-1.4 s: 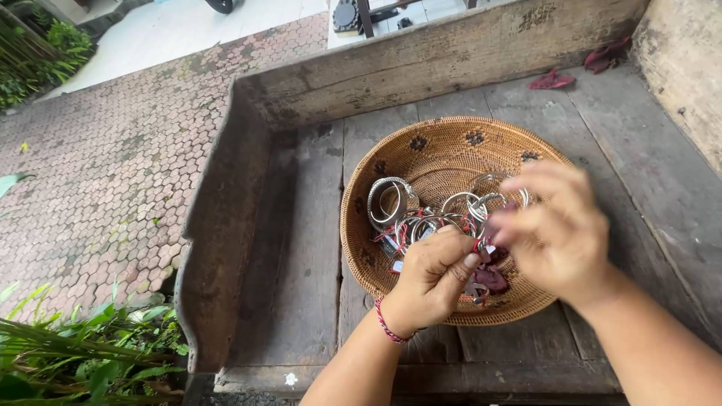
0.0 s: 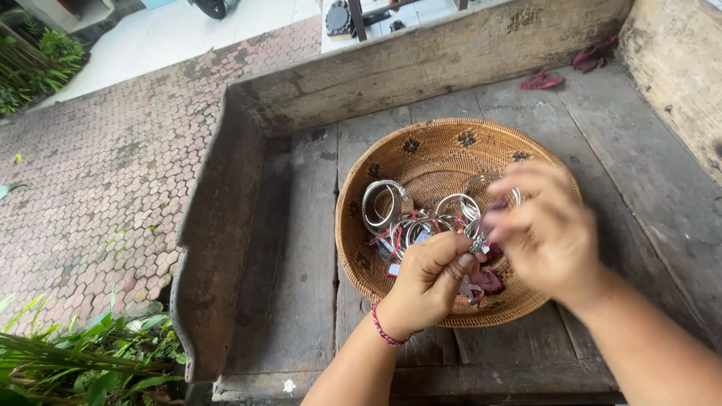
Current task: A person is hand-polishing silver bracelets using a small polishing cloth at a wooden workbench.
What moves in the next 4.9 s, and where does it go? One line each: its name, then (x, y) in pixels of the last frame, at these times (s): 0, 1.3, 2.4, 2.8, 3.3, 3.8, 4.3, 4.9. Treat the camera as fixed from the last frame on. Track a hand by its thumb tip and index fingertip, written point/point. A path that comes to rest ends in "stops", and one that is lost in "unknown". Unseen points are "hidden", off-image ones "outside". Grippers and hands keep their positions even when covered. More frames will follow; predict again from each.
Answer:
twisted silver bracelet: (478, 239) (472, 231) (455, 227) (446, 230) (456, 233) (464, 232) (472, 230) (472, 269)
small maroon polishing cloth: (492, 220) (491, 213) (482, 213) hidden hidden hidden (506, 239) (477, 235)
left hand: (472, 256)/(476, 269) (458, 248)/(464, 258) (438, 244)/(465, 205) (410, 249)/(454, 215) (446, 250)/(472, 229) (433, 227)/(464, 262) (462, 240)/(478, 229) (466, 230)/(488, 254)
right hand: (487, 229)/(494, 225) (489, 208)/(490, 212) (484, 214)/(482, 195) (447, 249)/(459, 250) (457, 259)/(464, 267) (470, 229)/(479, 236) (483, 235)/(495, 232) (480, 234)/(482, 231)

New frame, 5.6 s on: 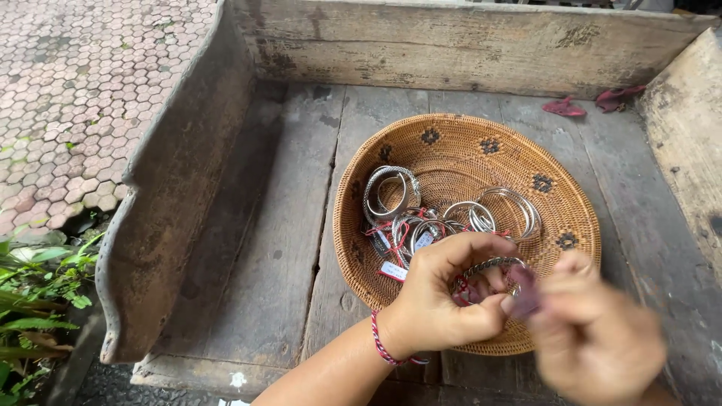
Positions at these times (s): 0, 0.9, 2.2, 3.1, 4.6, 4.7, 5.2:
twisted silver bracelet: (494, 274) (503, 288) (503, 264) (499, 275) (502, 274) (505, 273) (499, 266)
small maroon polishing cloth: (523, 291) (521, 277) (516, 275) (546, 271) (513, 267) (535, 245) (535, 253)
left hand: (507, 300)/(511, 252) (492, 280)/(484, 240) (496, 287)/(499, 314) (477, 288)/(484, 302) (487, 287)/(488, 317) (485, 286)/(480, 317) (481, 278)/(468, 301)
right hand: (541, 316)/(537, 306) (533, 297)/(515, 282) (527, 294)/(524, 273) (574, 289)/(555, 266) (531, 265)/(516, 278) (552, 250)/(529, 242) (551, 260)/(531, 254)

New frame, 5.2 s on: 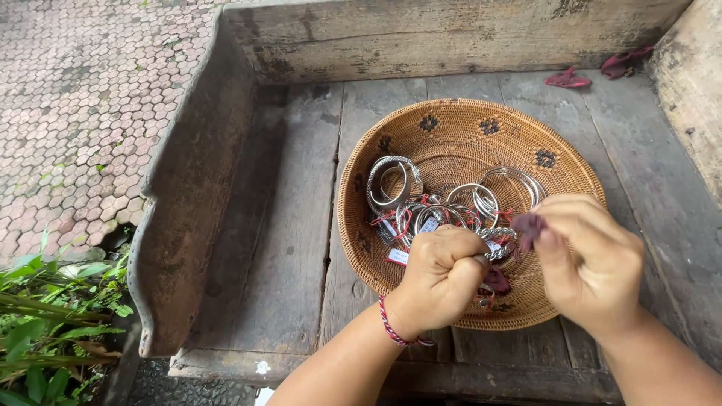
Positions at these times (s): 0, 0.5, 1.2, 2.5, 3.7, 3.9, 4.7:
twisted silver bracelet: (494, 244) (492, 250) (512, 246) (513, 244) (524, 244) (520, 233) (505, 248)
small maroon polishing cloth: (528, 228) (509, 251) (540, 239) (539, 235) (549, 217) (510, 260) (535, 244)
left hand: (478, 257)/(467, 280) (473, 260)/(474, 281) (497, 254)/(508, 260) (515, 272)/(510, 287) (516, 275)/(512, 289) (513, 272)/(511, 285) (484, 264)/(494, 280)
right hand: (542, 234)/(525, 230) (519, 264)/(511, 246) (555, 247)/(531, 237) (557, 252)/(557, 260) (564, 230)/(558, 223) (524, 277)/(525, 259) (543, 258)/(524, 237)

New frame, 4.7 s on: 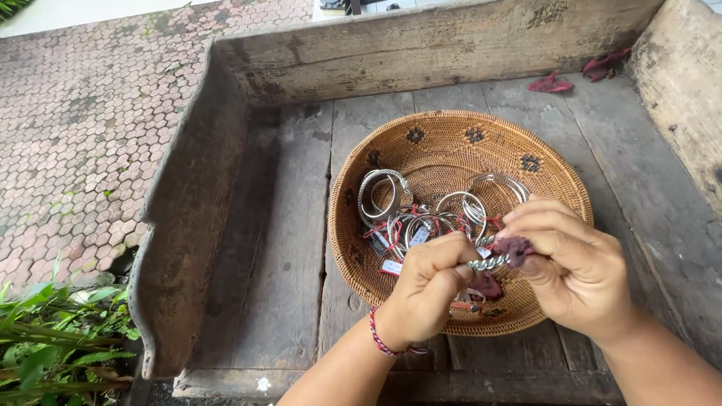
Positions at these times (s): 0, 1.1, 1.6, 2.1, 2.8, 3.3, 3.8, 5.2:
twisted silver bracelet: (487, 255) (480, 261) (446, 253) (470, 265) (467, 261) (491, 271) (494, 283) (478, 265)
small maroon polishing cloth: (513, 249) (513, 249) (516, 245) (497, 245) (496, 257) (518, 268) (516, 280) (499, 273)
left hand: (468, 271)/(478, 287) (456, 274)/(446, 292) (422, 247)/(415, 273) (448, 251)/(447, 270) (450, 235)/(457, 256) (476, 273)/(479, 286) (479, 275)/(474, 291) (461, 253)/(458, 275)
right hand: (520, 263)/(503, 244) (530, 259)/(501, 247) (525, 254)/(502, 240) (504, 243)/(509, 265) (492, 268)/(490, 261) (525, 275)/(516, 275) (517, 293)/(513, 297) (496, 297)/(492, 280)

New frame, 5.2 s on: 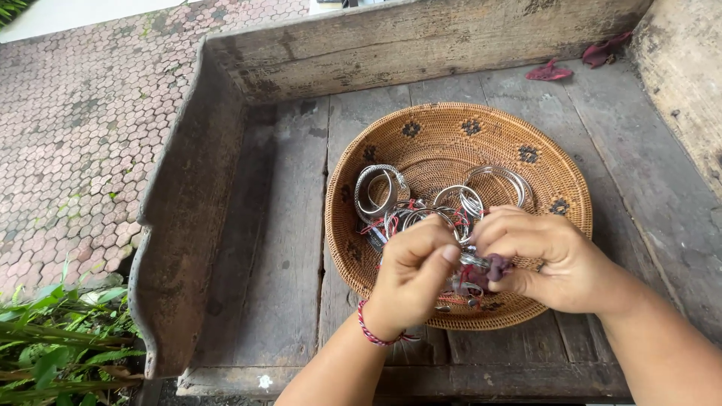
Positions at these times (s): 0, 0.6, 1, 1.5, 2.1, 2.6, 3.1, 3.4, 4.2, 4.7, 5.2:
twisted silver bracelet: (474, 259) (494, 234) (486, 211) (491, 225) (493, 227) (493, 213) (496, 227) (495, 227) (501, 220) (500, 230) (503, 223)
small maroon polishing cloth: (495, 266) (520, 233) (482, 243) (509, 214) (506, 221) (480, 255) (516, 212) (518, 206) (484, 252) (522, 212) (486, 254)
left hand: (456, 247)/(453, 270) (478, 257)/(490, 262) (470, 255)/(472, 269) (484, 259)/(487, 264) (483, 260)/(494, 260) (477, 256)/(491, 257) (483, 264)/(495, 261) (481, 262)/(490, 273) (482, 256)/(480, 283) (485, 264)/(496, 268) (485, 264)/(484, 284)
right hand: (491, 291)/(488, 273) (524, 243)/(513, 228) (490, 255)/(486, 243) (522, 219)/(519, 211) (516, 231)/(518, 225) (485, 266)/(487, 260) (525, 220)/(530, 219) (528, 218)/(530, 217) (495, 259)/(495, 247) (529, 227)/(533, 217) (495, 264)/(496, 254)

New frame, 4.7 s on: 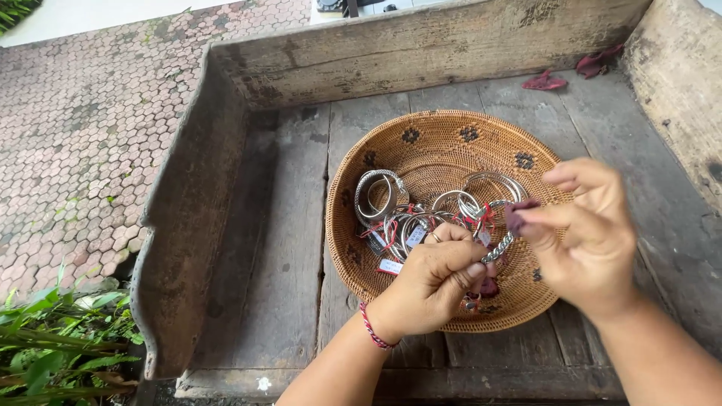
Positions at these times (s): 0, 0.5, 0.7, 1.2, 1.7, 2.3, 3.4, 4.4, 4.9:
twisted silver bracelet: (496, 233) (499, 226) (497, 234) (501, 230) (505, 242) (493, 253) (487, 252) stops
small maroon polishing cloth: (518, 215) (483, 256) (516, 223) (487, 260) (523, 215) (509, 234) (498, 229) (500, 234) (497, 237)
left hand: (482, 266)/(493, 270) (482, 265)/(481, 286) (481, 267)/(489, 280) (482, 270)/(491, 289) (482, 272)/(493, 290) (482, 264)/(494, 277) (477, 263)/(473, 287) (476, 267)/(465, 293) (468, 270)/(451, 291)
right hand: (524, 230)/(528, 221) (491, 266)/(493, 256) (516, 237)/(520, 236) (496, 265)/(495, 256) (539, 220)/(519, 211) (518, 248)/(515, 235) (514, 240)/(502, 232) (512, 249)/(508, 242) (512, 248)/(504, 240)

